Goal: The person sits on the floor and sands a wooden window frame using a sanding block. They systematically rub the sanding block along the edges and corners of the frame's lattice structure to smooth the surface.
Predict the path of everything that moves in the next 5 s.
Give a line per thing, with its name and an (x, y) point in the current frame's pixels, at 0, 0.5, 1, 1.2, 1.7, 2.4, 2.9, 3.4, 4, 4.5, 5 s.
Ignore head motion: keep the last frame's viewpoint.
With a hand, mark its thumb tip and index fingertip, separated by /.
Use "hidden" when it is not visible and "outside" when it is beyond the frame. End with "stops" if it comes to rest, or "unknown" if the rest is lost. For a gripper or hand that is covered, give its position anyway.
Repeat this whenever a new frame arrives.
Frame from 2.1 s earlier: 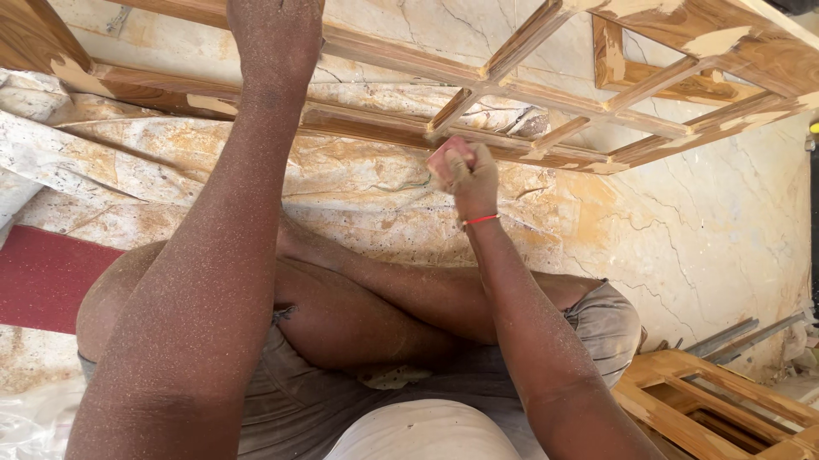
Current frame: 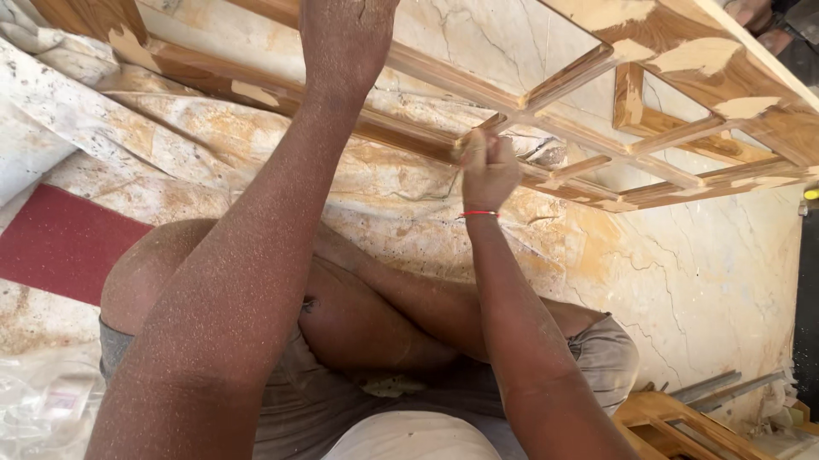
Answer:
folded red sandpaper block: (468, 147) (500, 132) (468, 132) (471, 129) (472, 121) (476, 119) (457, 180) (447, 147) hidden hidden hidden
wooden lattice window frame: (493, 98) (497, 88) (497, 98) (486, 98) (488, 100) (492, 102) (482, 103) (489, 90) (476, 90) (478, 86) (479, 81)
right hand: (480, 130)/(478, 143) (496, 123)/(489, 130) (484, 118)/(463, 133) (496, 111)/(476, 130) (490, 115)/(479, 111) (493, 114)/(480, 116) (461, 166)/(455, 167) (461, 142)/(457, 127) (493, 144)/(473, 114) (489, 154)/(466, 126) (488, 139)/(474, 117)

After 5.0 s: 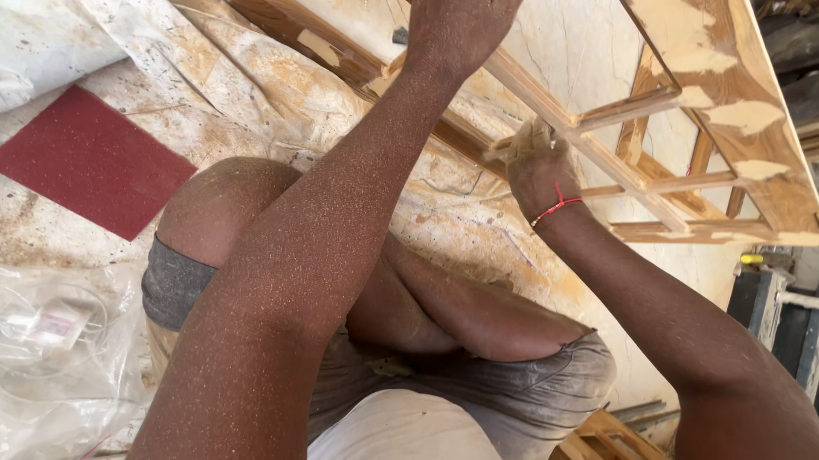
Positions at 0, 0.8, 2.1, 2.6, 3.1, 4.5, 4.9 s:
folded red sandpaper block: hidden (480, 154) (476, 170) hidden hidden (428, 113) (421, 120)
wooden lattice window frame: (548, 109) (546, 117) (549, 118) (550, 117) (551, 116) (553, 123) (551, 141)
left hand: outside outside outside/(489, 8) unknown
right hand: (528, 162)/(519, 139) (492, 169)/(483, 147) (481, 184)/(489, 156) (427, 153)/(432, 122) (414, 144)/(427, 119) (438, 116)/(433, 113) (424, 123)/(422, 116)

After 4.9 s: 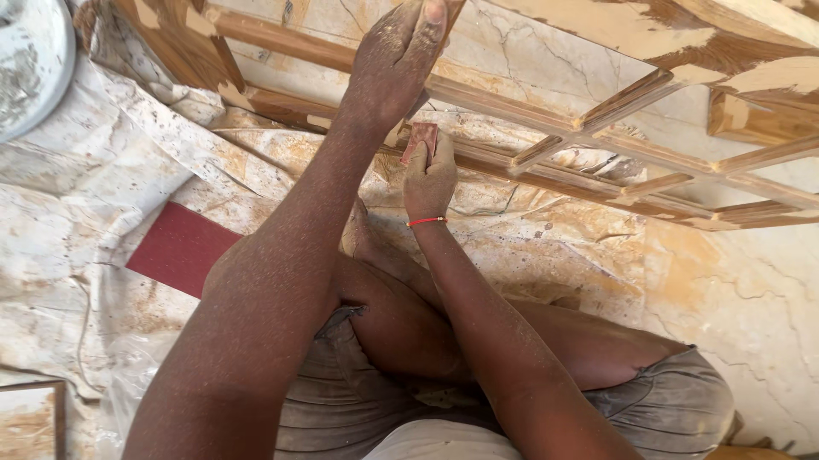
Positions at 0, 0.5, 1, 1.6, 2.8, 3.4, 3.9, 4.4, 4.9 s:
folded red sandpaper block: (420, 139) (404, 133) (400, 128) (409, 125) (419, 131) (416, 129) (419, 121) (421, 122) (401, 132)
wooden lattice window frame: (540, 120) (549, 128) (542, 134) (540, 135) (542, 136) (543, 137) (548, 126) (553, 117) (549, 130)
left hand: (435, 14)/(438, 23) (438, 20)/(430, 55) (427, 30)/(421, 44) (429, 32)/(426, 58) (444, 32)/(430, 37) (434, 39)/(426, 41) (438, 31)/(429, 47) (431, 33)/(424, 38) (444, 27)/(436, 46)
right hand: (421, 142)/(422, 135) (398, 142)/(411, 120) (403, 138)/(411, 110) (401, 143)/(416, 110) (414, 112)/(410, 115) (413, 117)/(414, 113) (408, 120)/(415, 111) (408, 134)/(418, 128) (396, 132)/(414, 126)

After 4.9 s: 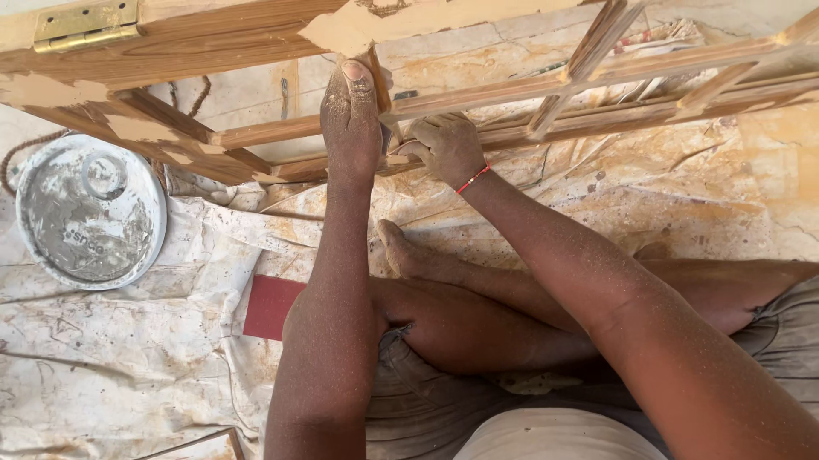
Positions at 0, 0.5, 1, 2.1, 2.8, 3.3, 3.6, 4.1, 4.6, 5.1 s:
folded red sandpaper block: (407, 148) (412, 128) (413, 130) (415, 138) (420, 138) (414, 155) (416, 144) (411, 145) (421, 148) (419, 135)
wooden lattice window frame: (530, 87) (540, 71) (536, 70) (537, 85) (531, 92) (528, 77) (530, 74) (538, 65) (538, 67) (535, 72)
left hand: (355, 60)/(381, 68) (357, 66)/(382, 73) (349, 62)/(376, 67) (352, 62)/(377, 73) (350, 66)/(380, 74) (364, 42)/(372, 39) (370, 39)/(383, 40) (371, 26)/(387, 34) (362, 28)/(384, 48) (353, 23)/(383, 56)
right hand: (402, 151)/(419, 136) (405, 141)/(424, 136) (406, 145)/(421, 131) (401, 146)/(419, 139) (407, 137)/(421, 140) (405, 164)/(430, 164) (404, 146)/(432, 147) (398, 142)/(427, 147) (407, 150)/(438, 157) (399, 129)/(435, 132)

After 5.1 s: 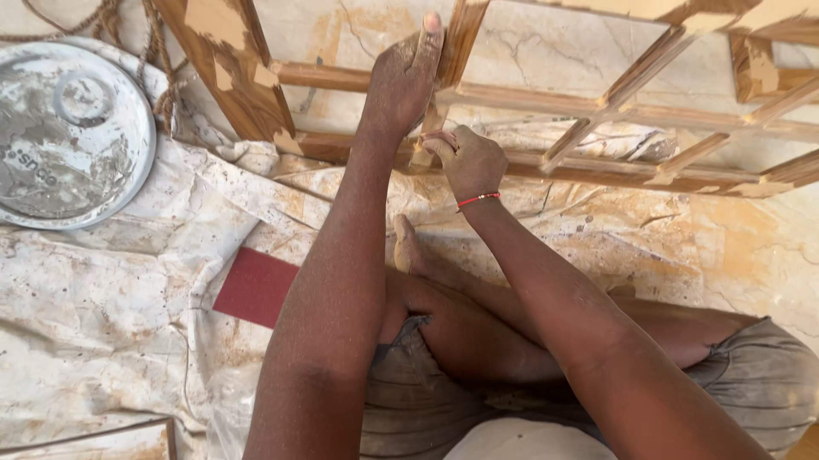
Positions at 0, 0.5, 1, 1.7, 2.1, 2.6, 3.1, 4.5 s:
folded red sandpaper block: (439, 139) (439, 126) (444, 108) (475, 23) outside (480, 27) (462, 39) (454, 80)
wooden lattice window frame: (566, 105) (564, 106) (561, 104) (561, 89) (569, 104) (562, 107) stops
left hand: (431, 19)/(432, 60) (428, 15)/(433, 60) (422, 10)/(435, 57) (419, 6)/(437, 52) (419, 6)/(427, 69) (414, 7)/(424, 68) (413, 11)/(424, 68) (410, 22)/(420, 81)
right hand: (424, 130)/(452, 141) (427, 114)/(456, 133) (431, 102)/(460, 124) (450, 32)/(486, 64) outside/(509, 27) (453, 18)/(489, 49) (450, 14)/(496, 40) (446, 73)/(469, 93)

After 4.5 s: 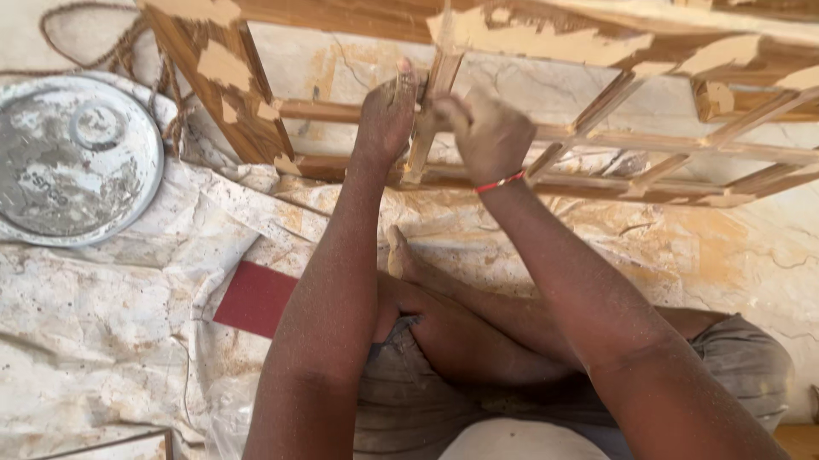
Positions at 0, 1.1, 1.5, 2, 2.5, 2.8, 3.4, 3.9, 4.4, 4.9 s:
folded red sandpaper block: (448, 111) (426, 136) (424, 132) (430, 112) (433, 116) (436, 119) (440, 123) (434, 135) (471, 129) (447, 112)
wooden lattice window frame: (544, 133) (531, 140) (535, 138) (537, 141) (536, 141) (542, 139) (536, 150) (534, 147) (535, 137) (528, 133)
left hand: (406, 61)/(418, 113) (412, 89)/(413, 108) (412, 90)/(414, 110) (408, 89)/(413, 106) (407, 94)/(414, 106) (413, 96)/(411, 97) (416, 103)/(408, 114) (417, 98)/(411, 113) (414, 89)/(406, 93) (422, 82)/(414, 90)
right hand: (440, 105)/(462, 122) (418, 152)/(438, 119) (417, 148)/(440, 115) (418, 126)/(447, 92) (417, 131)/(446, 90) (446, 141)/(462, 105) (439, 136)/(450, 102) (433, 147)/(445, 114) (453, 133)/(460, 126) (433, 124)/(436, 115)

